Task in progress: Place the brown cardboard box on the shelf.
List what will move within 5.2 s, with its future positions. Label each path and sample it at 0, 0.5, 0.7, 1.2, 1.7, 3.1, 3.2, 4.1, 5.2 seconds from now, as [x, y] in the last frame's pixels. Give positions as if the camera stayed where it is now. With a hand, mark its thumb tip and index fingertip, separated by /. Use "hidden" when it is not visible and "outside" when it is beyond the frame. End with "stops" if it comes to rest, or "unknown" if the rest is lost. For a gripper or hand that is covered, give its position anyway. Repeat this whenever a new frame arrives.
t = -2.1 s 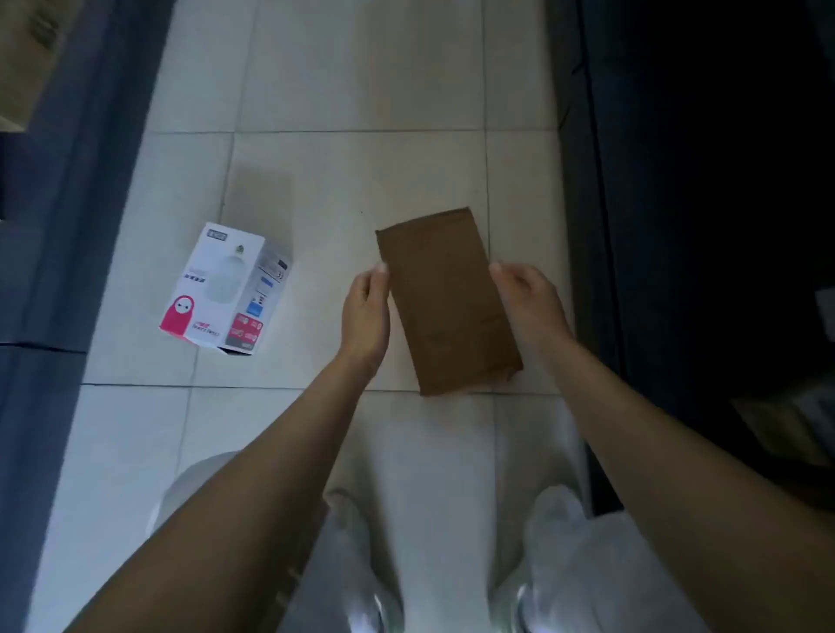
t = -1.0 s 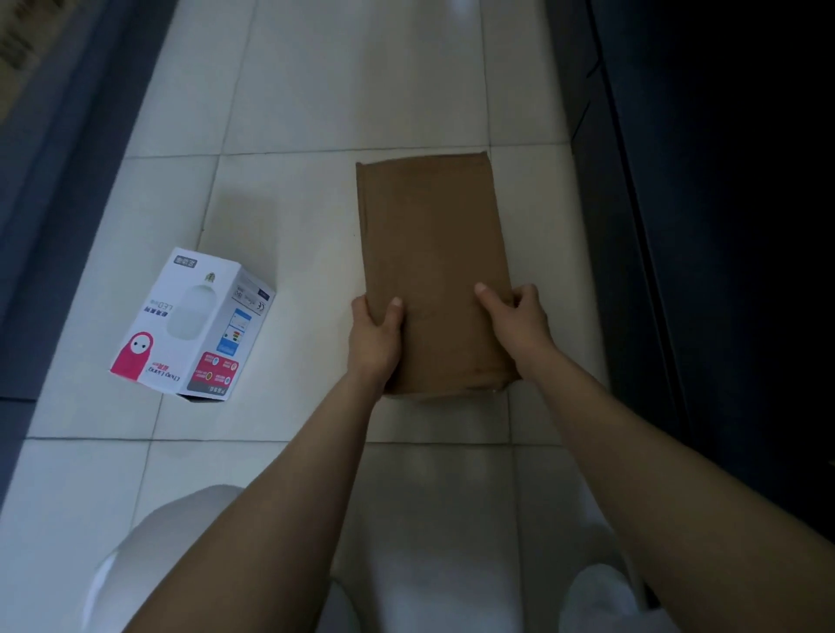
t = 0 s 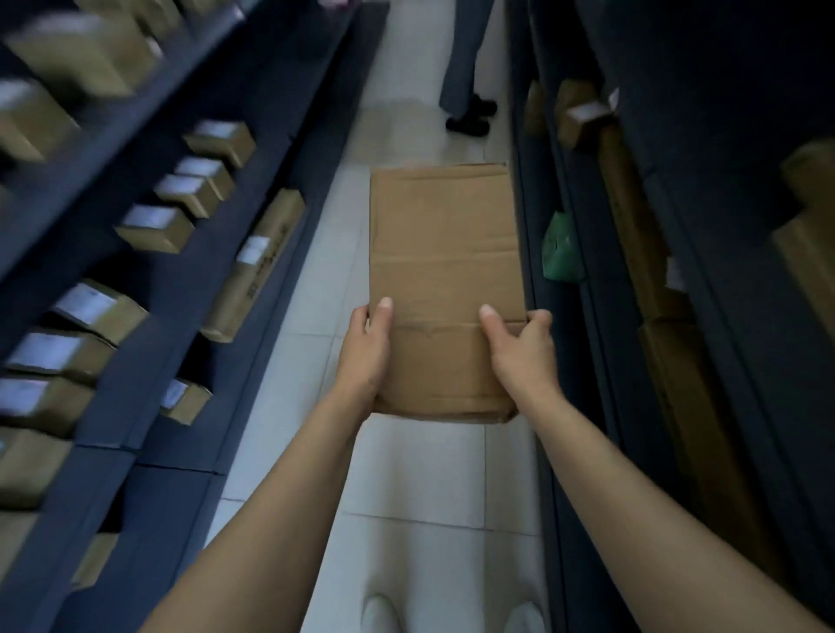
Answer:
brown cardboard box: [445, 291] outside outside outside outside [357, 22] [339, 25] [370, 221] [336, 70]
left hand: [383, 297]/[387, 302] outside/[241, 27] outside outside/[224, 27] outside/[240, 34] outside/[338, 126] outside/[343, 149] [343, 89]/[234, 119] [245, 80]/[166, 88]
right hand: [489, 303]/[523, 307] [468, 6]/[545, 40] outside outside outside outside outside outside/[432, 169] [476, 95]/[460, 113]

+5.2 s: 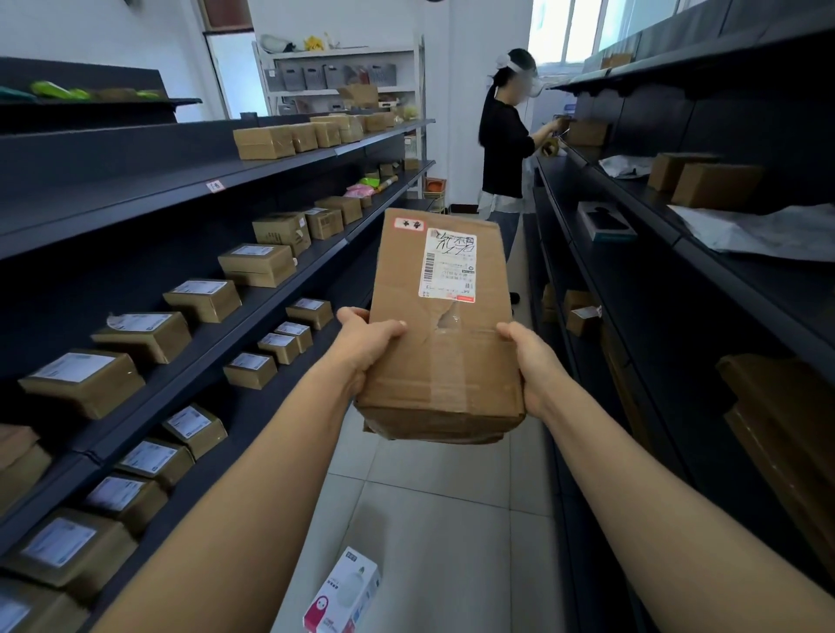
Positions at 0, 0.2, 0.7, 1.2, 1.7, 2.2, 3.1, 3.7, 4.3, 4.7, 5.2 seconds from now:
brown cardboard box: [441, 322] [444, 318] [427, 285] [356, 245] [308, 233] [392, 207] [470, 194] [486, 189] [500, 204] [538, 235] [590, 252]
left hand: [401, 318]/[364, 316] [405, 312]/[371, 304] [378, 301]/[358, 284] [298, 273]/[282, 251] [256, 264]/[238, 245] [360, 233]/[341, 220] [444, 208]/[437, 200] [463, 201]/[459, 195] [482, 210]/[485, 207] [525, 232]/[523, 233] [580, 247]/[580, 248]
right hand: [494, 329]/[487, 331] [494, 310]/[490, 319] [477, 300]/[491, 286] [402, 269]/[417, 251] [350, 254]/[358, 241] [427, 226]/[430, 218] [491, 209]/[506, 204] [504, 203]/[518, 198] [510, 214]/[530, 218] [550, 244]/[568, 253] [603, 259]/[617, 270]

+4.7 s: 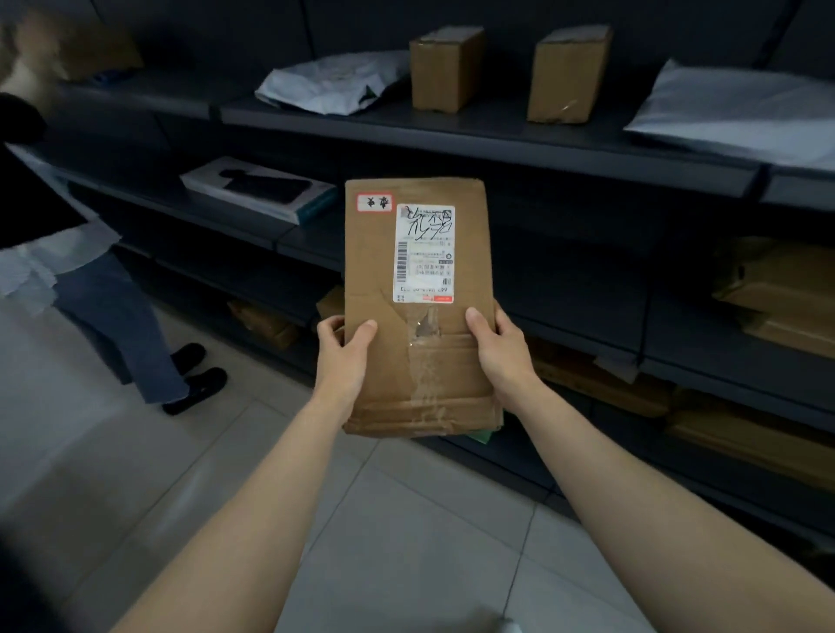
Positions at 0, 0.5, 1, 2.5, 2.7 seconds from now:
brown cardboard box: [420, 305] [481, 265] [503, 246] [513, 233] [513, 233]
left hand: [368, 317]/[348, 317] [440, 264]/[423, 262] [477, 221]/[467, 231] [365, 165]/[381, 161] [327, 180]/[343, 170]
right hand: [470, 306]/[484, 294] [525, 264]/[531, 264] [541, 236]/[561, 243] [414, 156]/[403, 154] [401, 159]/[388, 152]

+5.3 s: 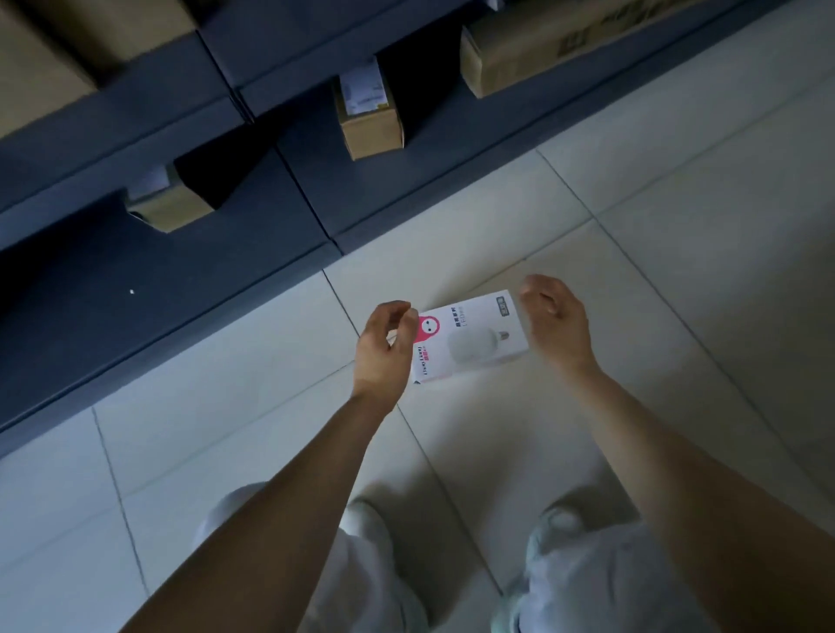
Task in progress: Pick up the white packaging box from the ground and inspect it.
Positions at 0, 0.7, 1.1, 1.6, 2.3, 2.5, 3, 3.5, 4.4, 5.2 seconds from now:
white light bulb packaging box: [466, 337] [454, 335] [452, 321] [476, 249] hidden hidden hidden hidden hidden hidden
left hand: [409, 311]/[409, 308] [414, 312]/[416, 329] [410, 300]/[396, 318] [389, 216]/[365, 249] unknown
right hand: [523, 295]/[519, 289] [487, 300]/[509, 314] [492, 289]/[514, 303] [565, 188]/[581, 229] unknown

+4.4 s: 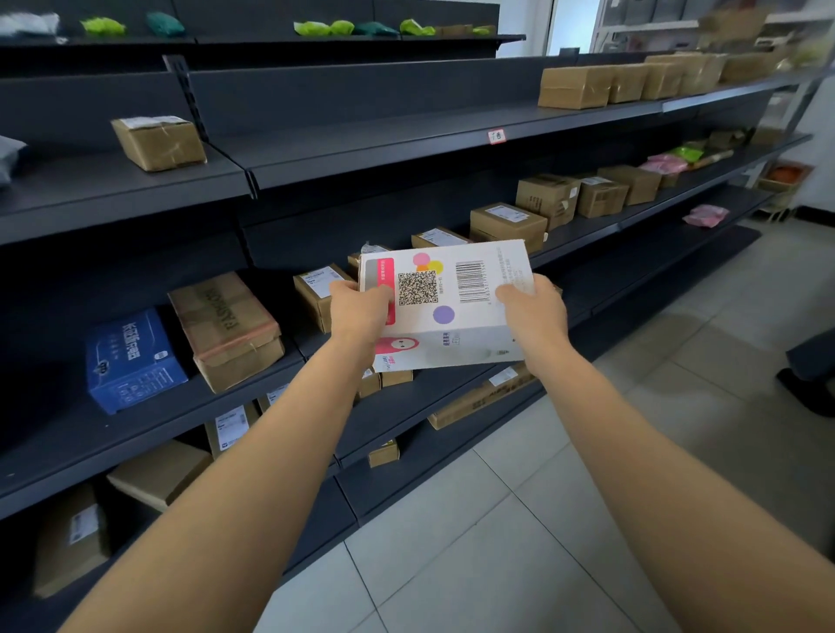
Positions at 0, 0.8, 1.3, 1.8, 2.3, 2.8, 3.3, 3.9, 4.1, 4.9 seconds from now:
white light bulb packaging box: [445, 304] [440, 314] [443, 318] [431, 290] [431, 283] [481, 275] [444, 276] [521, 195] [566, 166] [729, 97]
left hand: [383, 296]/[363, 286] [377, 260]/[359, 286] [386, 300]/[376, 295] [371, 319]/[323, 286] [386, 322]/[365, 297] [453, 286]/[436, 303] [415, 246]/[381, 260] [491, 194]/[465, 178] [535, 184]/[512, 160] [688, 121]/[676, 95]
right hand: [505, 286]/[512, 277] [489, 280]/[507, 278] [498, 260]/[524, 279] [486, 271]/[496, 256] [472, 265]/[492, 229] [512, 236]/[556, 200] [479, 236]/[462, 227] [565, 211]/[553, 177] [623, 186]/[610, 152] [772, 127]/[782, 92]

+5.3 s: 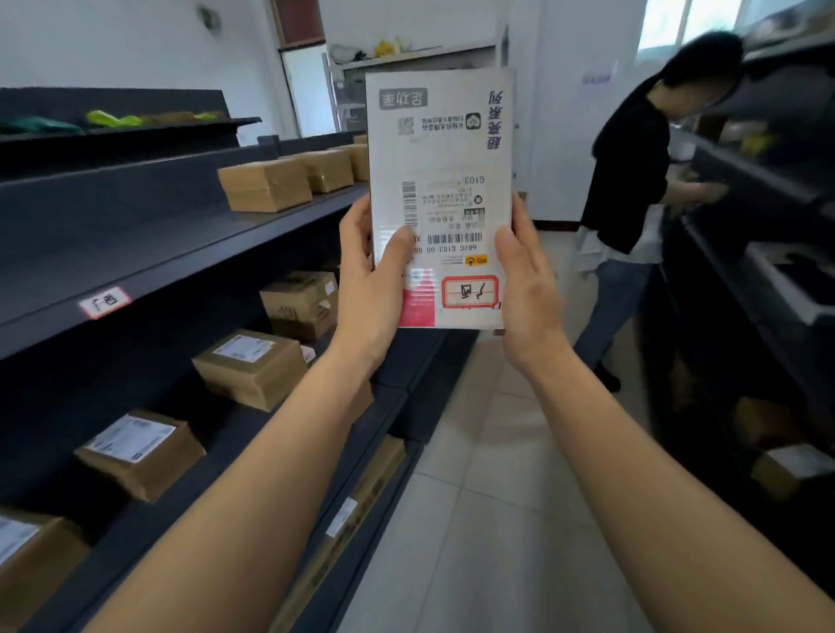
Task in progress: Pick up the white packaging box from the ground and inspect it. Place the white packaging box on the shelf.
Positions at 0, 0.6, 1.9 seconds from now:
white light bulb packaging box: [441, 200] [304, 155] [39, 230]
left hand: [404, 233]/[378, 198] [281, 193]/[244, 166] outside
right hand: [497, 232]/[506, 194] [352, 174]/[343, 142] [44, 152]/[17, 166]

